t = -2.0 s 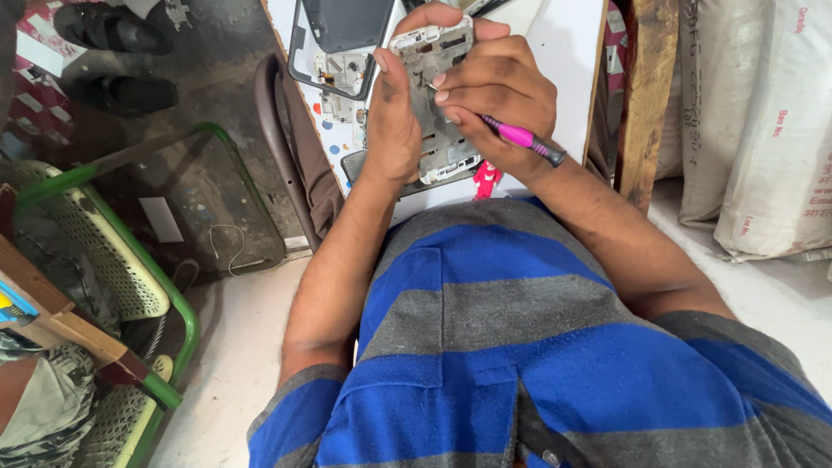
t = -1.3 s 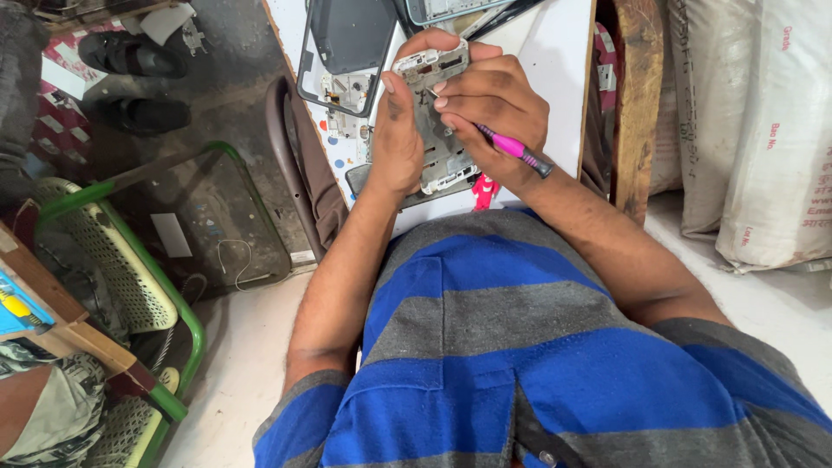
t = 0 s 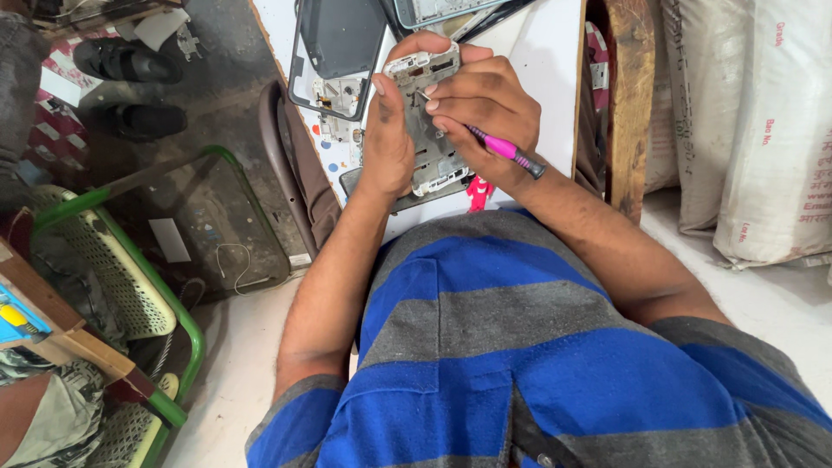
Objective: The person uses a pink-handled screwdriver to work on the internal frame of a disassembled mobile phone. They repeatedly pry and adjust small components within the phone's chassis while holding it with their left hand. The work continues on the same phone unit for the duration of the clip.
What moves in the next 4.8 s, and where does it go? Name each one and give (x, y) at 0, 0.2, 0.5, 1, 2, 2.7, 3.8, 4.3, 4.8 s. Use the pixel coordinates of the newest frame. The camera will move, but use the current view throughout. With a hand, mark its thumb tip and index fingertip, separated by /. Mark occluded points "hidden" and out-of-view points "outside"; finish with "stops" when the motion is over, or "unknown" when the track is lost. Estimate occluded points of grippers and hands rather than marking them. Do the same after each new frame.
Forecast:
right hand: (433, 115)/(434, 106) (436, 122)/(434, 113) (431, 120)/(432, 111) (435, 133)/(434, 125) (424, 131)/(425, 119) (434, 133)/(439, 121) (434, 126)/(436, 113) (442, 139)/(438, 124) (427, 132)/(426, 118)

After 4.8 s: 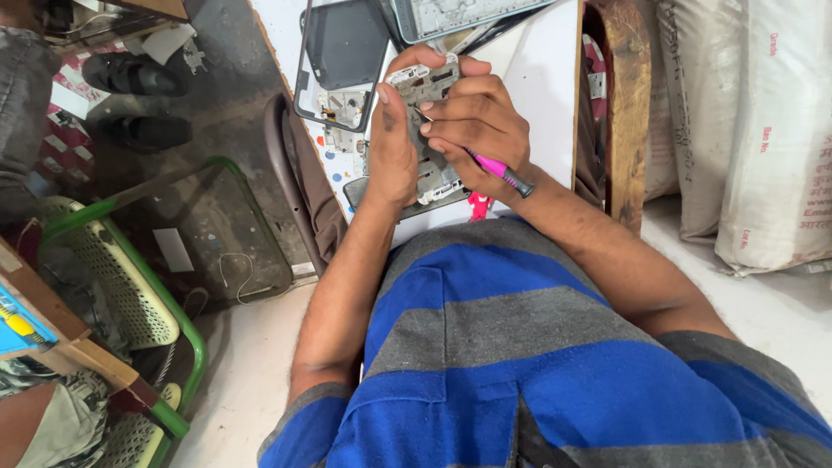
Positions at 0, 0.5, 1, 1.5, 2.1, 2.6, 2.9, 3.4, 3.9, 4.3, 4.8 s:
pink-handled screwdriver: (481, 160) (476, 166) (471, 164) (476, 158) (476, 157) (483, 154) (481, 157) (483, 159) (481, 156) (490, 151) (493, 148)
left hand: (374, 87)/(436, 68) (362, 91)/(436, 64) (357, 92)/(433, 62) (359, 94)/(436, 67) (376, 94)/(437, 71) (357, 90)/(438, 68) (368, 98)/(443, 68) (376, 94)/(444, 71) (384, 91)/(448, 71) (373, 90)/(444, 67) (379, 87)/(449, 64)
right hand: (428, 141)/(428, 128) (424, 149)/(425, 136) (422, 144)/(424, 136) (420, 143)/(426, 130) (425, 135)/(427, 125) (433, 150)/(430, 130) (430, 143)/(429, 130) (430, 139)/(430, 128) (431, 132)/(430, 120) (439, 142)/(450, 121) (443, 137)/(455, 124)

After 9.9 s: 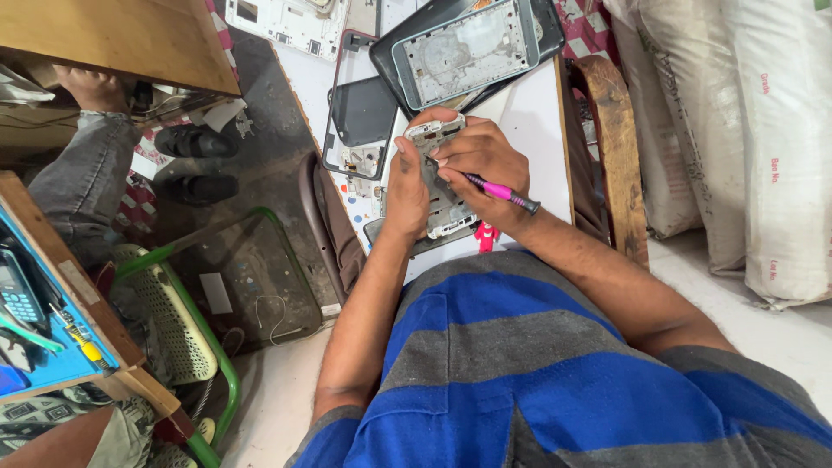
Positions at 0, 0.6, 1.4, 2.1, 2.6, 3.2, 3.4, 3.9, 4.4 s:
pink-handled screwdriver: (486, 187) (482, 189) (481, 190) (482, 189) (477, 191) (527, 199) (539, 201) (492, 188) (495, 185)
white-edged gray phone chassis: (442, 177) (440, 176) (438, 177) (438, 176) (434, 179) (482, 184) (497, 181) (443, 181) (445, 179)
left hand: (393, 139)/(451, 118) (391, 140)/(447, 117) (389, 143)/(446, 119) (385, 141)/(441, 116) (382, 140)/(439, 119) (447, 134)/(506, 126) (465, 127)/(525, 121) (391, 140)/(452, 116) (395, 141)/(451, 115)
right hand: (440, 171)/(446, 163) (437, 172)/(443, 164) (436, 175)/(443, 170) (438, 168)/(444, 164) (435, 174)/(440, 169) (485, 173)/(493, 172) (496, 172)/(504, 172) (446, 171)/(452, 168) (448, 170)/(454, 166)

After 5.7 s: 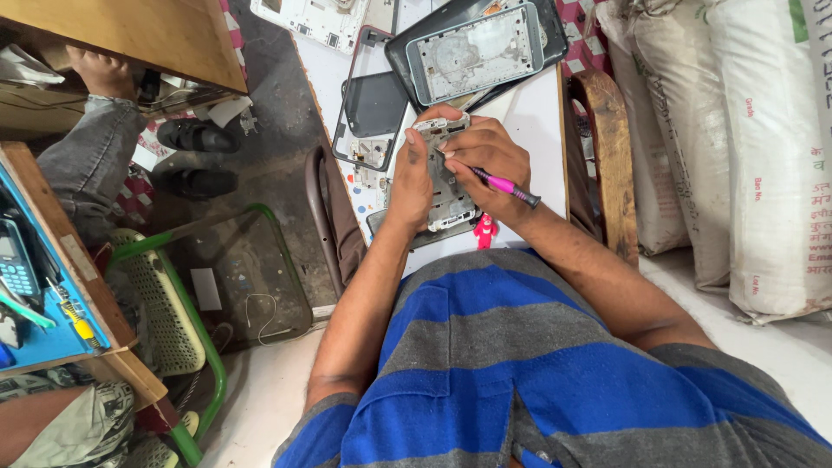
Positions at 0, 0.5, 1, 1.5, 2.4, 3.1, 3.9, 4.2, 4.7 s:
left hand: (403, 130)/(457, 118) (400, 131)/(455, 118) (397, 132)/(455, 115) (397, 129)/(455, 115) (401, 124)/(455, 113) (394, 125)/(452, 114) (373, 124)/(439, 103) (377, 130)/(447, 106) (380, 127)/(454, 103)

